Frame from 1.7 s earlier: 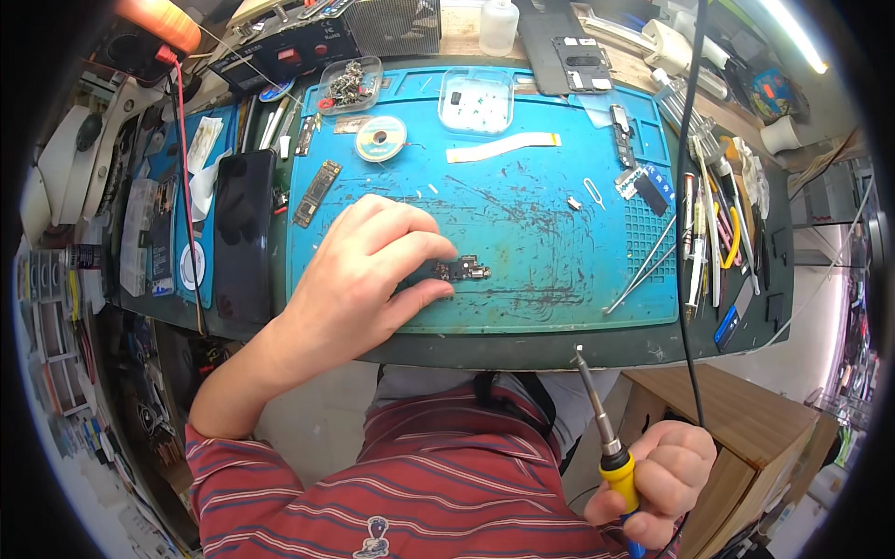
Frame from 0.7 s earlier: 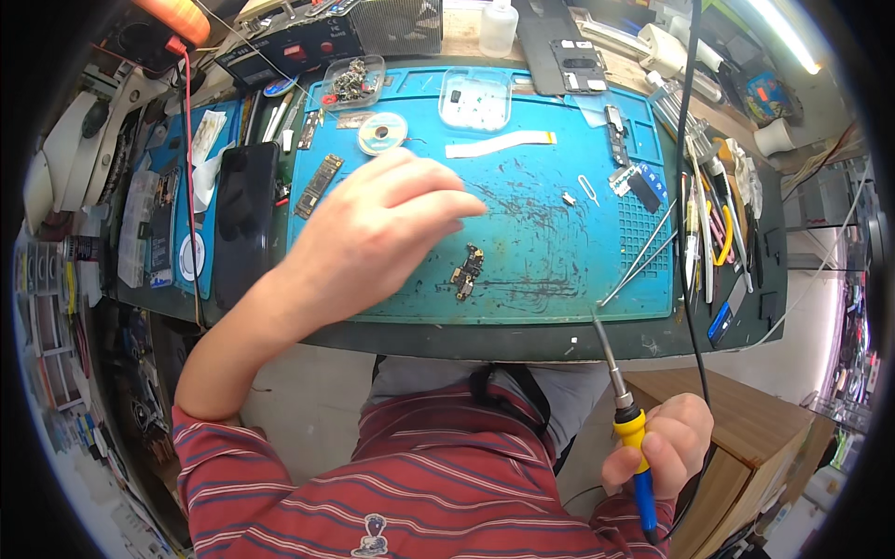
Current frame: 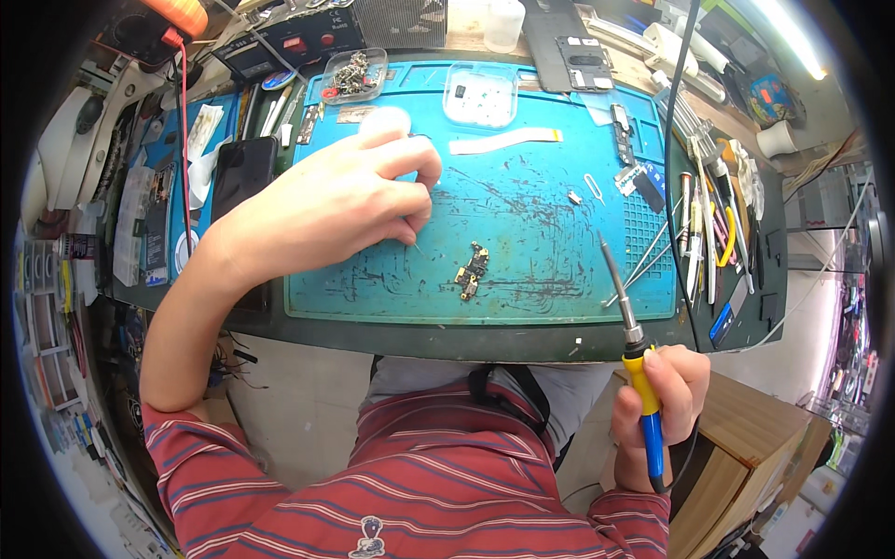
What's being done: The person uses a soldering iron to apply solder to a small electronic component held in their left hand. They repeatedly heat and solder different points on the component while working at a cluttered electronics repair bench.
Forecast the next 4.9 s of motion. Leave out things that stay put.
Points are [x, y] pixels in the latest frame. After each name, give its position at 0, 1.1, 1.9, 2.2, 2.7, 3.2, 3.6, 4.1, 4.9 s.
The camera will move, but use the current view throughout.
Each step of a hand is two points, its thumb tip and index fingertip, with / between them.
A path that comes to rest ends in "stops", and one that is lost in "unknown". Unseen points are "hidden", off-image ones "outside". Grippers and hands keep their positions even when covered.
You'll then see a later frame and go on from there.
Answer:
yellow and blue soldering iron: [636, 355] [509, 212] [585, 335] [578, 331] stops
long strand of solder wire: [298, 78] [275, 170] [312, 104] [324, 115] [325, 117] [329, 116] stops
left hand: [403, 237]/[402, 217] [402, 284]/[409, 275] [424, 280]/[426, 268] [424, 282]/[429, 268] [422, 282]/[431, 268] [424, 282]/[433, 268] [425, 283]/[434, 265] [425, 281]/[434, 267] [418, 276]/[430, 263]
right hand: [607, 388]/[648, 354] [495, 281]/[481, 228] [606, 326]/[588, 314] [600, 326]/[583, 311] [590, 329]/[576, 312] [587, 329]/[576, 314] stops

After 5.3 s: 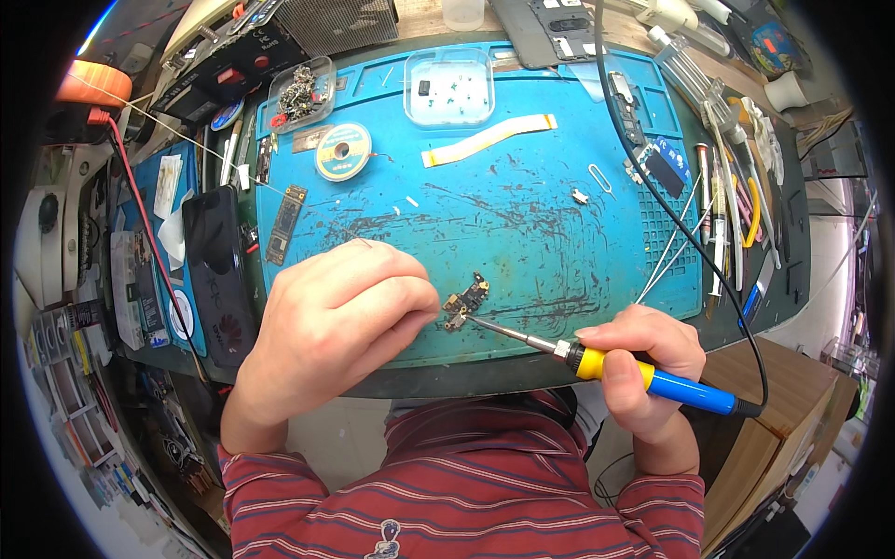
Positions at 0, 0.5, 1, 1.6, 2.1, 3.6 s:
yellow and blue soldering iron: [583, 361] [653, 343] [680, 312] [593, 318] [602, 290] [586, 408]
long strand of solder wire: [254, 148] [247, 101] [236, 115] [289, 113] [237, 201] [243, 233]
right hand: [596, 357]/[585, 338] [678, 373]/[665, 311] [695, 347]/[698, 296] [512, 415]/[570, 310] [541, 335]/[564, 301] [583, 416]/[592, 393]

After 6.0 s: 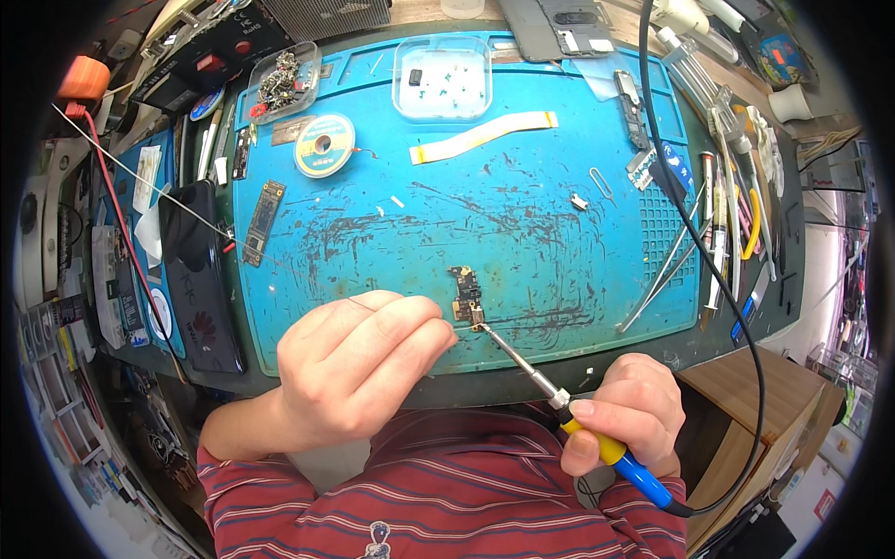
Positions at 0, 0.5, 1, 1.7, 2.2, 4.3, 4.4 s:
yellow and blue soldering iron: [571, 419] [572, 419] [585, 420] [575, 415] [650, 372] hidden hidden
long strand of solder wire: hidden [224, 234] [224, 233] [224, 232] [190, 263] hidden hidden
right hand: [570, 423]/[577, 403] [572, 421]/[578, 402] [584, 428]/[593, 404] [575, 420]/[582, 396] [604, 424]/[668, 360] unknown

